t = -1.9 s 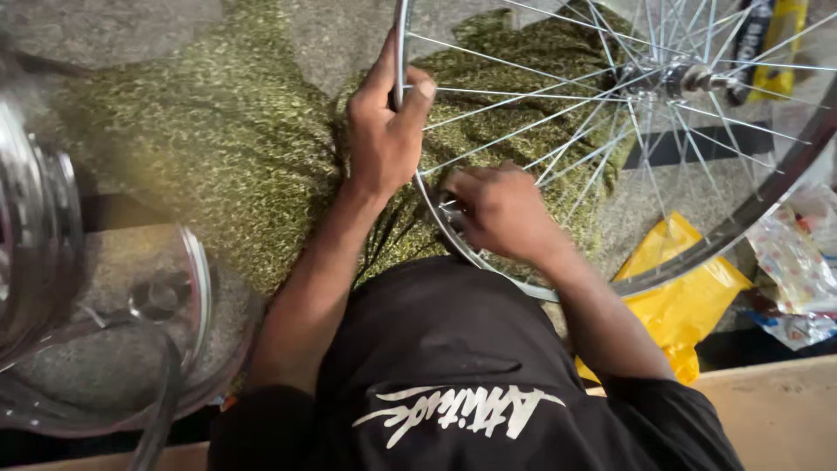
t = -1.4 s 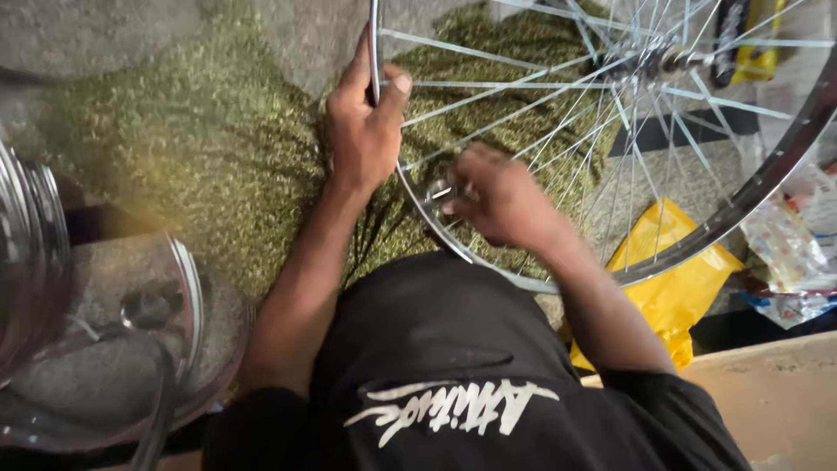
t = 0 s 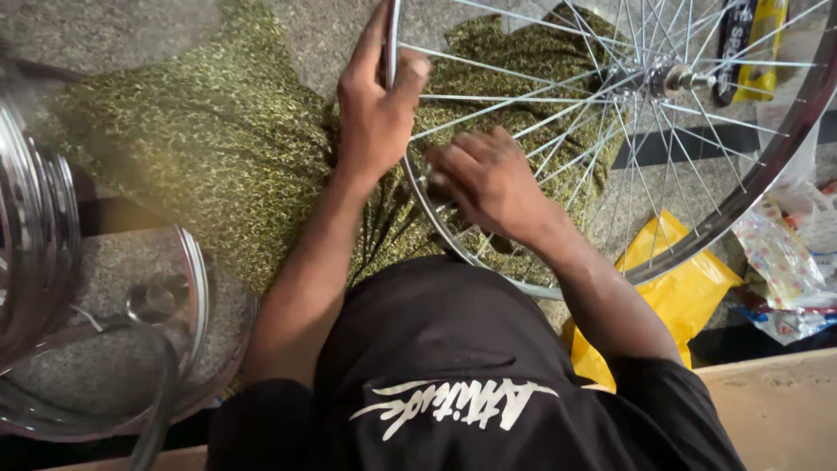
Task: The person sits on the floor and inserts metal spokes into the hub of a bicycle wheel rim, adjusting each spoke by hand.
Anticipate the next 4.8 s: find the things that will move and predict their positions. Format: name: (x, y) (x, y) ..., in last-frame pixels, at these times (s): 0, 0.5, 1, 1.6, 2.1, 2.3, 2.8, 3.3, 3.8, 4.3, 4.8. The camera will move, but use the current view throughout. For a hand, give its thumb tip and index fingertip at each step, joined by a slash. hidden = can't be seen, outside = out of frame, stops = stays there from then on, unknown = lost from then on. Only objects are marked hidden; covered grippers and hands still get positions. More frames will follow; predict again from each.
spoked bicycle wheel: (636, 82) (628, 84) (642, 80) (645, 86) (638, 88) (637, 89) (634, 82) (636, 80) (648, 67) (649, 74) (647, 75)
round metal spoke wrench: (438, 186) (444, 185) (447, 192) (447, 192) (449, 196) (453, 186) (436, 161) (434, 184) (436, 179) (440, 180) (442, 183)
left hand: (419, 66)/(385, 2) (424, 73)/(395, 5) (425, 74)/(398, 6) (426, 78)/(396, 12) (428, 83)/(401, 18) (430, 82)/(403, 18) (430, 71)/(396, 2) (421, 80)/(394, 7) (418, 74)/(383, 7) (420, 77)/(390, 6) (424, 82)/(393, 8)
right hand: (438, 188)/(438, 170) (456, 203)/(453, 176) (452, 194)/(446, 172) (456, 203)/(448, 180) (459, 209)/(450, 182) (458, 199)/(461, 181) (445, 167)/(444, 150) (443, 185)/(440, 168) (451, 189)/(444, 166) (446, 198)/(443, 174) (448, 203)/(445, 176)

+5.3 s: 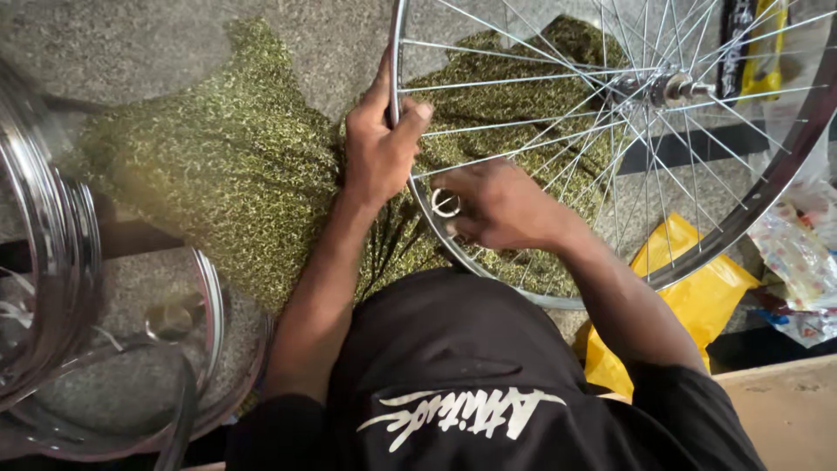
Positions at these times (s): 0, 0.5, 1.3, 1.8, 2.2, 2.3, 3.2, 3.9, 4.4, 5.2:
round metal spoke wrench: (446, 201) (445, 205) (447, 203) (464, 215) (464, 221) (462, 218) (460, 202) (464, 210) stops
left hand: (424, 109)/(393, 44) (425, 112)/(393, 49) (428, 106)/(390, 41) (427, 90)/(398, 21) (429, 90)/(396, 23) (431, 90)/(398, 20) (432, 109)/(401, 46) (453, 107)/(418, 34) (456, 114)/(422, 41) (458, 114)/(428, 43)
right hand: (454, 218)/(450, 196) (454, 220)/(452, 201) (449, 211)/(448, 194) (463, 235)/(475, 220) (465, 233)/(458, 204) (466, 228)/(461, 203) (468, 223)/(465, 197) (474, 212)/(467, 190) (474, 222)/(470, 195) (481, 235)/(480, 216)

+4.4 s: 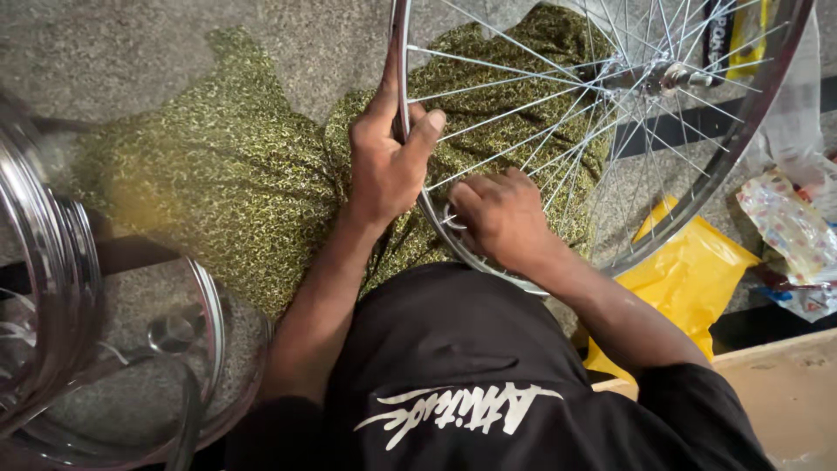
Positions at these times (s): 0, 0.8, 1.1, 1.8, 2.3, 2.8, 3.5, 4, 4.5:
spoked bicycle wheel: (629, 77) (621, 88) (620, 80) (621, 72) (620, 67) (615, 67) (616, 69) (613, 60) (619, 59)
round metal spoke wrench: (454, 216) (453, 215) (460, 220) (433, 191) (436, 205) stops
left hand: (435, 117)/(396, 46) (437, 117)/(402, 49) (435, 113)/(396, 43) (415, 96)/(378, 30) (407, 100)/(371, 41) (406, 103)/(366, 46) (409, 104)/(371, 40) (408, 99)/(367, 33) (410, 98)/(373, 35)
right hand: (462, 223)/(457, 197) (469, 237)/(467, 218) (469, 216)/(465, 190) (439, 201)/(437, 191) (450, 210)/(441, 186) (445, 215)/(438, 194) (451, 214)/(440, 196) (450, 214)/(442, 192) (456, 210)/(449, 190)

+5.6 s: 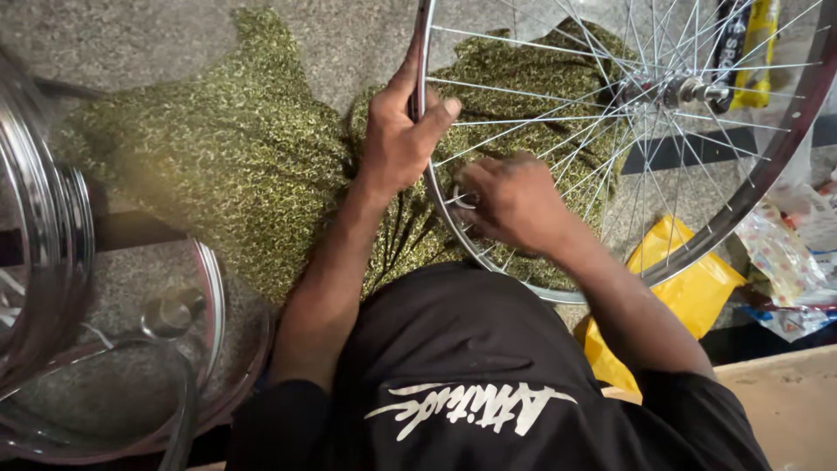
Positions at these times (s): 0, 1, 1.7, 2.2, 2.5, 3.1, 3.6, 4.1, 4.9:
round metal spoke wrench: (464, 199) (460, 194) (466, 196) (467, 197) (462, 202) (465, 196) (468, 162) (450, 175) (451, 195)
left hand: (455, 103)/(424, 28) (462, 101)/(428, 27) (459, 105)/(427, 30) (458, 108)/(430, 38) (458, 109)/(430, 33) (456, 106)/(426, 34) (449, 107)/(416, 31) (439, 76)/outside (434, 99)/(404, 29)
right hand: (468, 206)/(468, 180) (475, 198)/(468, 176) (480, 210)/(469, 187) (473, 210)/(472, 189) (470, 214)/(465, 187) (477, 217)/(464, 181) (472, 185)/(473, 167) (453, 193)/(453, 173) (463, 213)/(457, 187)

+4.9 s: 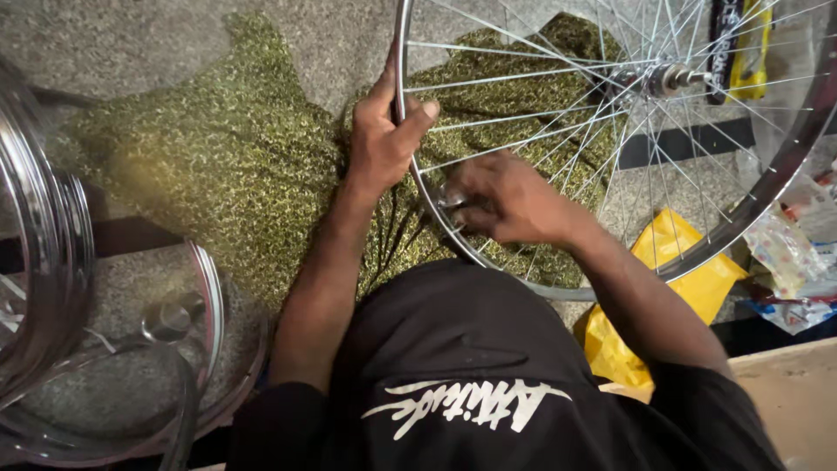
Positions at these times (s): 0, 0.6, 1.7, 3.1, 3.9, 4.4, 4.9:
spoked bicycle wheel: (634, 80) (646, 72) (646, 77) (652, 70) (637, 57) (639, 75) (641, 71)
left hand: (433, 104)/(402, 37) (432, 105)/(399, 38) (439, 107)/(405, 37) (436, 101)/(401, 35) (424, 76)/(388, 5) (447, 97)/(413, 27) (450, 101)/(418, 33)
right hand: (463, 215)/(456, 190) (462, 215)/(465, 194) (465, 213)/(465, 194) (459, 197)/(455, 185) (469, 209)/(470, 197) (470, 203)/(474, 186) (479, 199)/(473, 182)

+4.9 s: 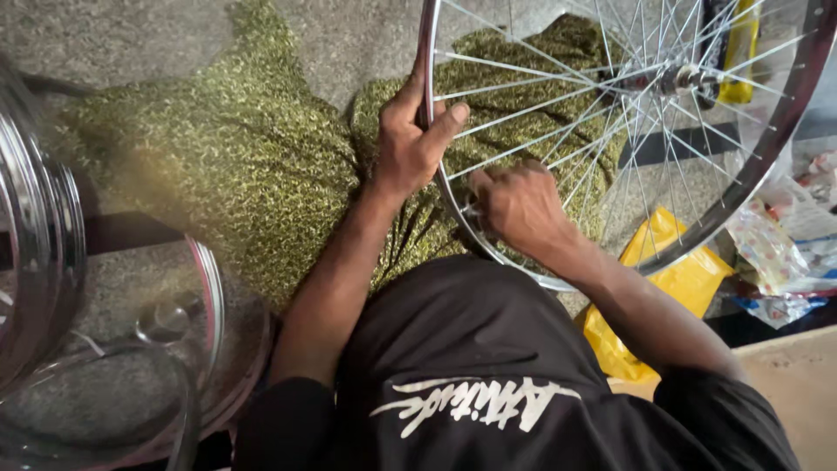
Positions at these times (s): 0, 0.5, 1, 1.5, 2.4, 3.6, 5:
spoked bicycle wheel: (647, 81) (656, 76) (660, 86) (664, 91) (652, 92) (645, 81) (644, 74)
round metal spoke wrench: (472, 208) (478, 207) (480, 216) (476, 210) (472, 216) (463, 212) (480, 187)
left hand: (461, 109)/(431, 42) (472, 103)/(444, 36) (472, 112)/(448, 43) (466, 112)/(445, 46) (465, 107)/(440, 39) (453, 112)/(426, 45) (438, 98)/(406, 31)
right hand: (485, 206)/(480, 189) (483, 204)/(486, 193) (484, 216)/(485, 195) (489, 228)/(485, 219) (487, 220)/(490, 208) (474, 217)/(470, 196) (477, 195)/(474, 184)

